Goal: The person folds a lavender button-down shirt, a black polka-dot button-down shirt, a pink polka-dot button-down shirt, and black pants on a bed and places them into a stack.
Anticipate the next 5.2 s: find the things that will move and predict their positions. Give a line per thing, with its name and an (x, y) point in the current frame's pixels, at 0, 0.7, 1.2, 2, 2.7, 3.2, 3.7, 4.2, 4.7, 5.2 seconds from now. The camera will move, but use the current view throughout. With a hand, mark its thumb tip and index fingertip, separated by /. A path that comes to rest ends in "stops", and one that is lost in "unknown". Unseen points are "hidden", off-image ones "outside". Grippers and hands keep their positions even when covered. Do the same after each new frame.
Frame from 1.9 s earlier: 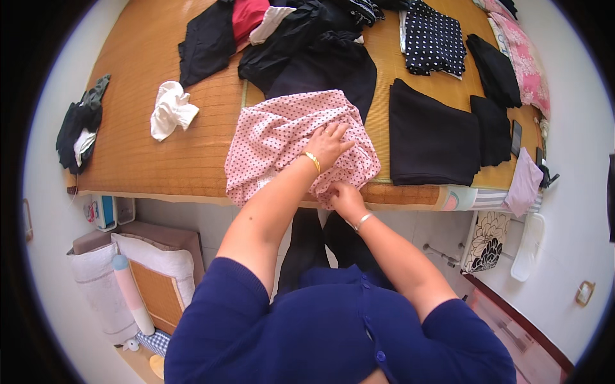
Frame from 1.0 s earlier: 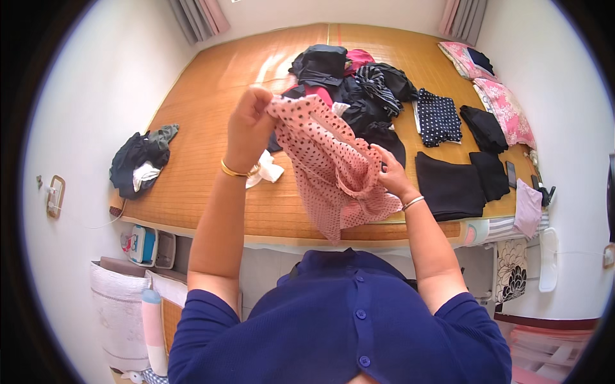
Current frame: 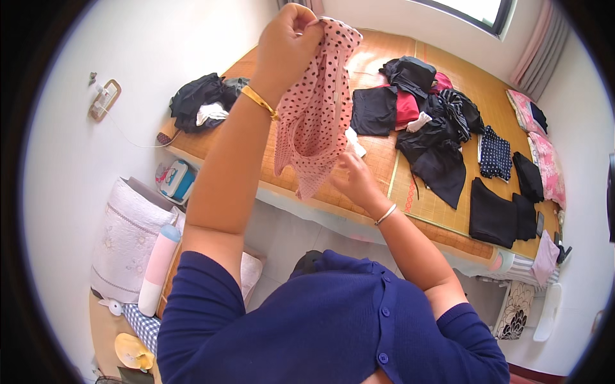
pink polka-dot shirt: (317, 110) (297, 126) (258, 112) (280, 100) (289, 126) (289, 138) (289, 134) (286, 121) (273, 100) (282, 124)
left hand: (320, 27)/(316, 17) (240, 64)/(237, 62) (200, 81)/(201, 80) (257, 62)/(255, 58) (254, 144)/(257, 140) (249, 169)/(251, 168) (244, 131)/(244, 127) (236, 138)/(236, 138) (253, 129)/(255, 128) (258, 124)/(259, 123)
right hand: (334, 173)/(338, 155) (404, 54)/(412, 53) (380, 69)/(389, 67) (330, 62)/(334, 58) (289, 159)/(294, 153) (302, 192)/(308, 194) (282, 142)/(284, 140) (239, 130)/(242, 127) (223, 94)/(224, 94) (310, 113)/(314, 121)

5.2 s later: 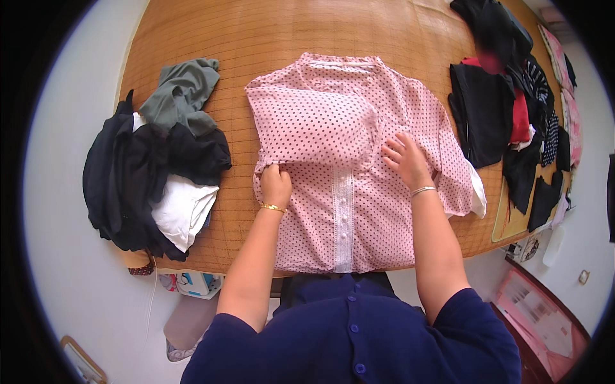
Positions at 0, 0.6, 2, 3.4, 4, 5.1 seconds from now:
pink polka-dot shirt: (346, 163) (347, 163) (355, 169) (346, 177) (344, 174) (348, 171)
left hand: (286, 170)/(282, 163) (280, 184)/(275, 167) (302, 125)/(295, 109) (300, 191)/(270, 169) (295, 189)/(254, 169) (356, 184)/(309, 168)
right hand: (402, 137)/(397, 136) (371, 143)/(376, 143) (411, 180)/(407, 177) (400, 221)/(410, 207) (403, 223)/(415, 208) (412, 214)/(418, 201)

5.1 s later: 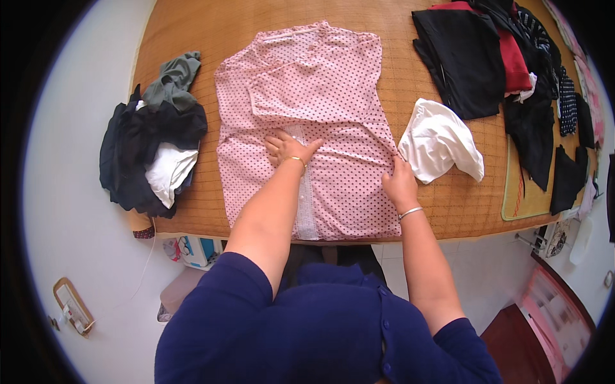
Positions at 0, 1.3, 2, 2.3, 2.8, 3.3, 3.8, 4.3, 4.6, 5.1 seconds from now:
pink polka-dot shirt: (307, 130) (308, 125) (301, 108) (302, 116) (298, 180) (310, 187) (299, 185) (283, 193) (297, 206) (353, 183)
left hand: (321, 144)/(274, 132) (280, 114)/(277, 109) (255, 66)/(247, 54) (254, 69)/(253, 63) (248, 209)/(250, 207) (259, 227)/(263, 224) (248, 216)/(234, 209) (244, 223)/(240, 222) (274, 249)/(276, 239) (380, 228)/(379, 216)
right hand: (387, 174)/(395, 160) (384, 97)/(388, 94) (362, 42)/(365, 30) (361, 44)/(361, 39) (373, 203)/(367, 200) (381, 222)/(380, 219) (240, 175)/(239, 169) (238, 157)/(236, 151) (259, 158)/(256, 153) (405, 171)/(410, 158)

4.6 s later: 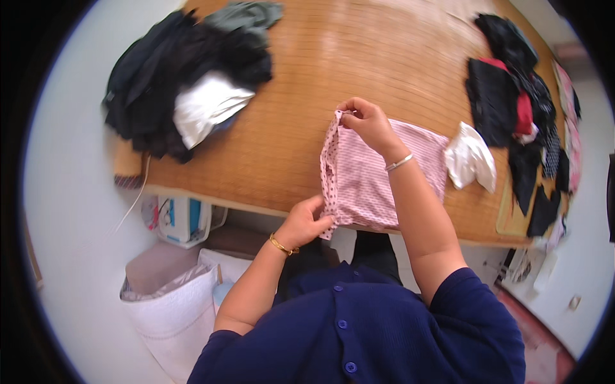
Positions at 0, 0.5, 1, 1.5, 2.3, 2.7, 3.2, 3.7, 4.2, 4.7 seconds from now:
pink polka-dot shirt: (375, 175) (405, 174) (403, 177) (406, 177) (547, 278) (561, 261) (575, 217) (573, 159) (560, 155) (549, 152)
left hand: (333, 218)/(334, 209) (413, 218)/(412, 208) (376, 150)/(373, 128) (368, 190)/(361, 186) (545, 256)/(545, 251) (560, 243)/(559, 241) (572, 206)/(571, 200) (562, 162)/(560, 156) (552, 147)/(554, 140) (543, 131)/(544, 122)
right hand: (343, 119)/(339, 114) (437, 173)/(440, 165) (415, 198)/(425, 194) (426, 195)/(422, 187) (546, 277)/(548, 269) (559, 265)/(560, 260) (573, 216)/(573, 211) (567, 171)/(565, 165) (553, 164)/(555, 159) (546, 138)/(549, 133)

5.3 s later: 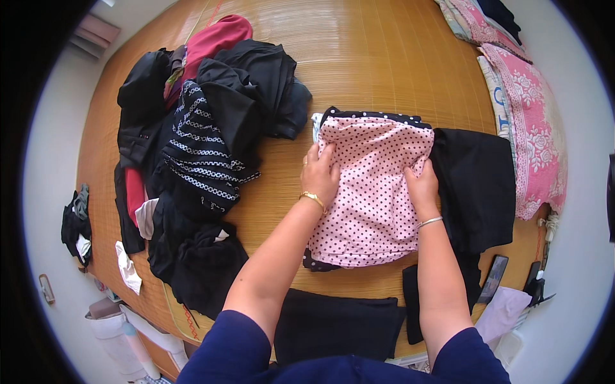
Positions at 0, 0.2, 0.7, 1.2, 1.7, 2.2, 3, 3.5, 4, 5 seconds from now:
pink polka-dot shirt: (370, 190) (360, 177) stops
black pants with side stripe: (125, 211) (125, 211) (125, 211) (125, 211) (125, 211) (124, 212) outside outside outside outside
folded black polka-dot shirt: (370, 115) (324, 256) stops
left hand: (333, 164)/(329, 145) (322, 146)/(315, 132) (307, 254)/(298, 237) (241, 314)/(241, 306) (169, 280)/(175, 284) (172, 279)/(179, 287) (195, 382)/(193, 374) outside outside outside
right hand: (404, 166)/(418, 157) (401, 151)/(414, 144) (316, 272)/(318, 255) (255, 339)/(252, 333) (147, 265)/(149, 260) (138, 221)/(147, 211) outside outside outside unknown

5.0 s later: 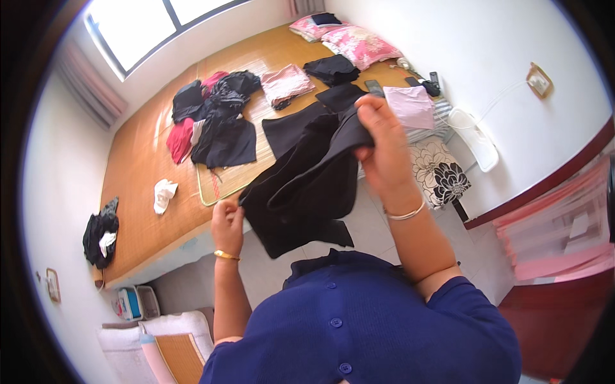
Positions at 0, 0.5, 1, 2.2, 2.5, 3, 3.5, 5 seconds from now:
black pants with side stripe: (303, 187) (305, 194) (295, 181) (252, 158) (267, 158) (287, 177) (270, 185) (157, 170)
left hand: (243, 208)/(236, 205) (329, 233)/(300, 176) (279, 144)/(274, 134) (163, 101)/(165, 91) (155, 123)/(153, 114) (189, 154)/(193, 151) (283, 175)/(274, 169) (128, 172)/(123, 172)
right hand: (361, 111)/(356, 105) (317, 107)/(310, 101) (338, 179)/(322, 138) (360, 133)/(358, 126) (367, 86)/(374, 72) (350, 88)/(348, 85) (287, 168)/(280, 151) (208, 126)/(209, 121)

